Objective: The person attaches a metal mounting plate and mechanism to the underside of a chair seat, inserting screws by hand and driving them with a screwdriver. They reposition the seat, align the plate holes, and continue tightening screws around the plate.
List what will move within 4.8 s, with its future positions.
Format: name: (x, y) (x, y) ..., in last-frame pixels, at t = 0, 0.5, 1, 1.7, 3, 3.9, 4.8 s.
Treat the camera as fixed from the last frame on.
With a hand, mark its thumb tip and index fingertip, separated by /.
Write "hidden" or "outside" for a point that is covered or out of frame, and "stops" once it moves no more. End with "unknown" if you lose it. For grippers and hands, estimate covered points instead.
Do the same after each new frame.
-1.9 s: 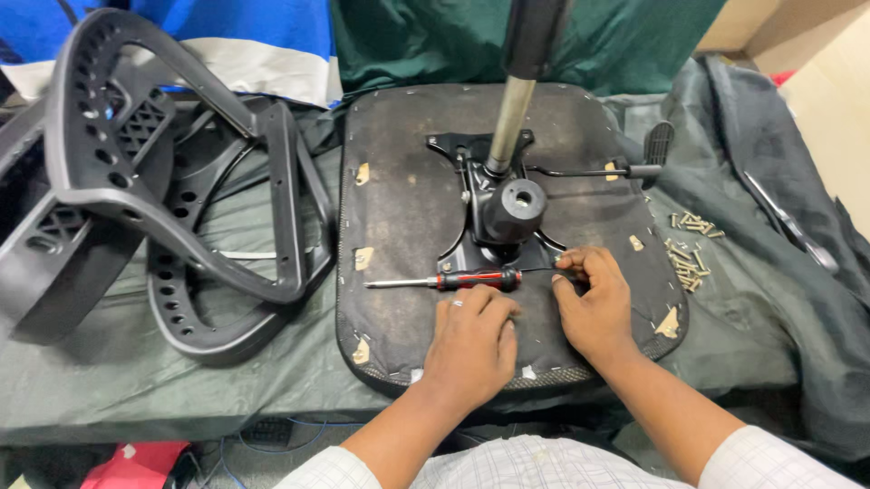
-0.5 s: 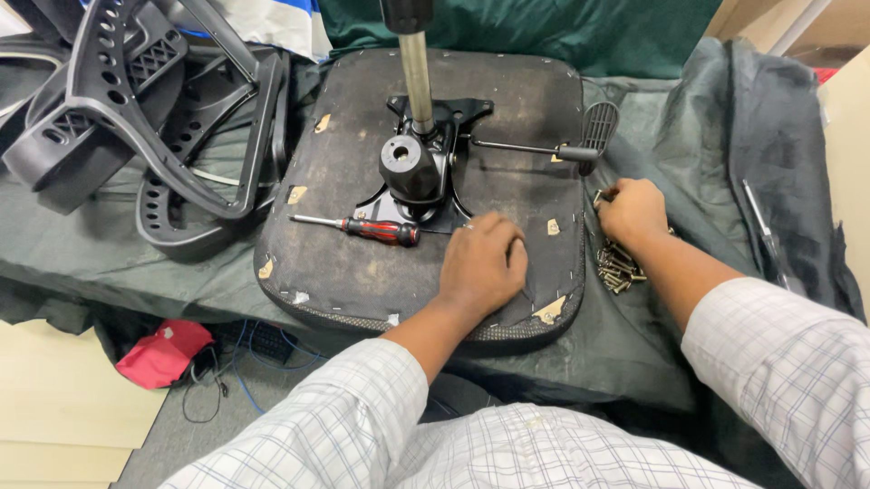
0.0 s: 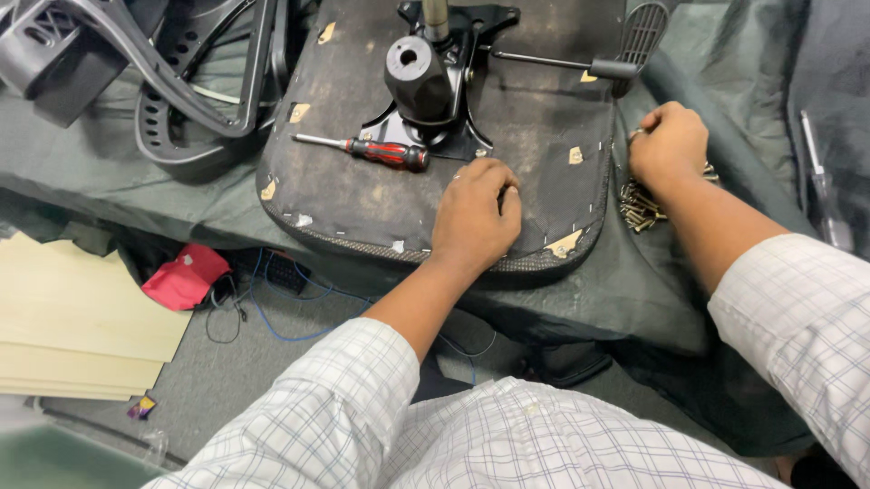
brass screw: (636, 133) (560, 133) (511, 169) (518, 195) (565, 80) (540, 129) (531, 140)
left hand: (511, 193)/(511, 189) (509, 235)/(515, 202) (443, 210)/(452, 199) (295, 127)/(296, 111) (381, 129)/(362, 45) (391, 123)/(365, 52) (391, 130)/(370, 63)
right hand: (633, 132)/(650, 125) (554, 133)/(566, 127) (498, 171)/(507, 160) (509, 189)/(521, 187) (560, 80)/(570, 84) (532, 128)/(539, 136) (522, 138)/(534, 149)

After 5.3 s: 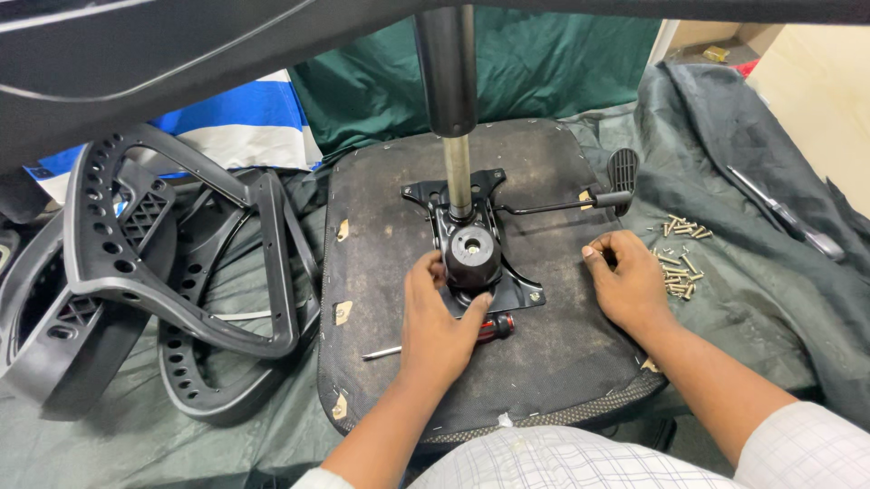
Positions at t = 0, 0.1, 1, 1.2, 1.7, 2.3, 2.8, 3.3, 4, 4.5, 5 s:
red and black screwdriver: (476, 333) (446, 338) (527, 309) (525, 298) (540, 314) (545, 331) (595, 293) (648, 246) (656, 218) stops
brass screw: (594, 249) (593, 250) (608, 242) (616, 251) (604, 259) (596, 272) (632, 240) hidden hidden hidden (600, 193)
left hand: (487, 297)/(439, 255) (487, 336)/(452, 314) (533, 313)/(521, 310) (526, 298)/(511, 298) (541, 318)/(521, 306) (549, 333)/(529, 313) (580, 306)/(560, 284) (615, 276)/(604, 251) (612, 217)/(592, 189) (609, 221)/(590, 198) (590, 202)/(579, 211)
right hand: (589, 250)/(597, 252) (590, 252)/(599, 254) (592, 248)/(590, 245) (589, 256)/(587, 250) (577, 263)/(580, 251) (572, 273)/(576, 261) (597, 252)/(596, 245) (633, 203)/(636, 197) (616, 145)/(616, 142) (615, 152)/(616, 152) (583, 185)/(570, 189)

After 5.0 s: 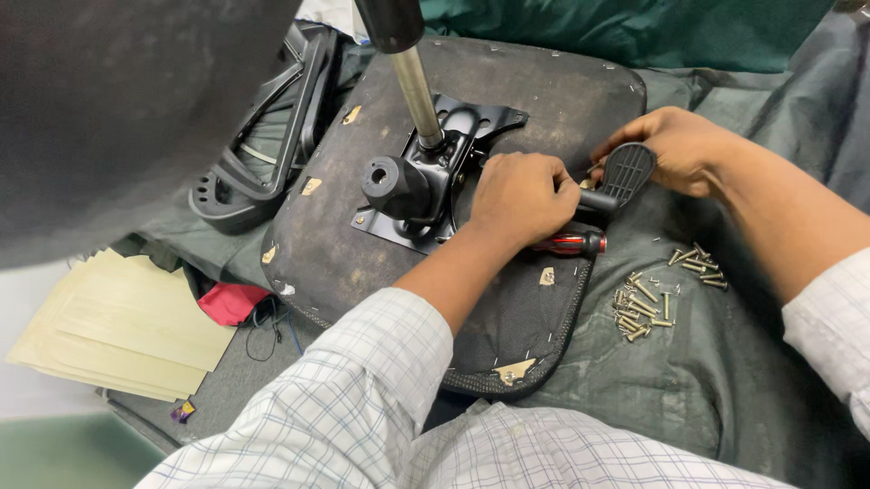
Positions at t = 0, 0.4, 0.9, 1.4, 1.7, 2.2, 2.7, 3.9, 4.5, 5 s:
red and black screwdriver: (544, 243) (544, 243) (544, 243) (531, 237) (561, 216) (669, 81) (632, 102) (609, 123) (610, 148) (619, 119)
brass screw: (589, 178) (585, 183) (587, 182) (590, 180) (590, 180) (590, 180) (577, 192) (584, 190) hidden hidden
left hand: (570, 184)/(563, 189) (558, 178)/(567, 176) (569, 168)/(574, 166) (533, 258)/(537, 229) (550, 240)/(554, 206) (569, 178)/(569, 141) (578, 191)/(585, 179) (586, 194)/(581, 187) stops
right hand: (607, 161)/(597, 158) (593, 179)/(588, 177) (585, 186)/(583, 178) (649, 152)/(641, 152) (671, 151)/(661, 150) (675, 35)/outside (633, 61)/(670, 14) (595, 50)/(612, 19) (578, 53)/(598, 40) (580, 58)/(618, 41)

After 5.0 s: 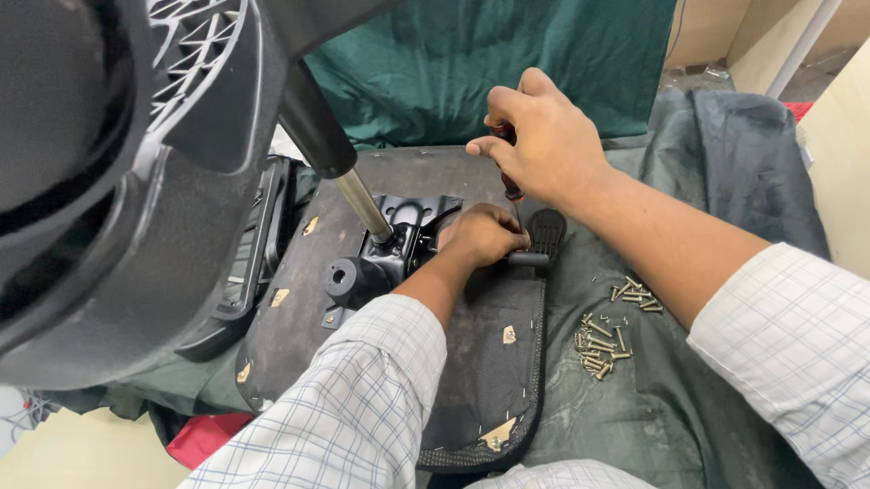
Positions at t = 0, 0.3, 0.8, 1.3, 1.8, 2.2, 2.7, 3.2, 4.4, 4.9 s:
red and black screwdriver: (511, 185) (507, 184) (506, 188) (503, 181) (499, 168) (495, 158) (497, 193) (497, 188) (496, 176) (503, 157)
right hand: (480, 147)/(503, 130) (484, 139)/(495, 124) (493, 142)/(490, 124) (493, 134)/(490, 112) (487, 133)/(480, 115) (467, 152)/(479, 138) (468, 153)/(471, 138) (473, 140)/(478, 129) (462, 155)/(482, 137) (472, 146)/(493, 134)

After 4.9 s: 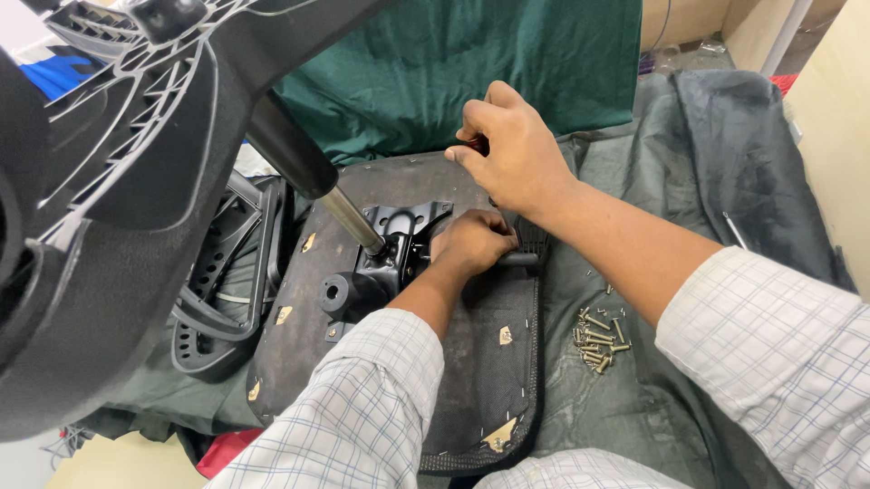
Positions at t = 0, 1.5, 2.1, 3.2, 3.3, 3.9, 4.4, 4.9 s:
red and black screwdriver: (485, 163) (470, 173) (469, 180) (493, 197) (492, 196) (493, 204) (486, 194) (481, 193)
left hand: (516, 243)/(510, 239) (516, 243)/(510, 240) (517, 246)/(511, 243) (518, 246)/(508, 240) (518, 244)/(507, 239) (501, 223)/(506, 206) (507, 198)/(505, 176) (517, 209)/(509, 189)
right hand: (453, 155)/(473, 142) (461, 145)/(463, 139) (462, 155)/(456, 139) (456, 162)/(481, 146) (457, 161)/(482, 146) (448, 172)/(469, 149) (456, 159)/(458, 146) (469, 153)/(457, 141)

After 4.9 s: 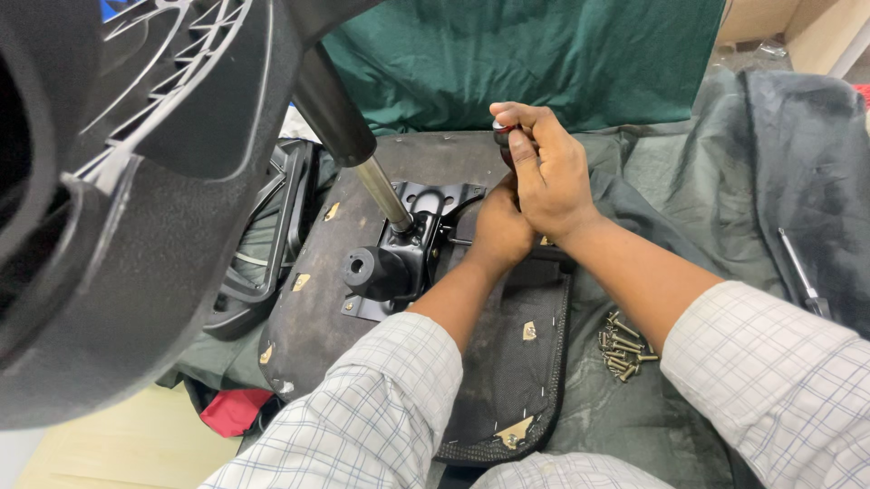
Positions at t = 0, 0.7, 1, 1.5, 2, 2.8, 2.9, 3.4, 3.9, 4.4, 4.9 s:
red and black screwdriver: (518, 177) (521, 180) (526, 183) (525, 176) (529, 179) (533, 166) (535, 165) (537, 169) stops
left hand: (552, 197)/(545, 175) (545, 202)/(537, 194) (554, 199)/(536, 179) (540, 189)/(535, 181) (548, 155)/(538, 134) (534, 169)/(524, 149) (541, 180)/(528, 162) (542, 181)/(545, 172) (553, 188)/(541, 182) (547, 198)/(541, 176) (519, 222)/(530, 205)
right hand: (514, 132)/(503, 117) (518, 132)/(512, 122) (513, 128)/(520, 120) (501, 126)/(519, 121) (507, 132)/(505, 111) (528, 118)/(519, 104) (524, 119)/(521, 99) (530, 114)/(523, 98) (515, 131)/(529, 116) (531, 118)/(525, 108) (541, 116)/(530, 114)

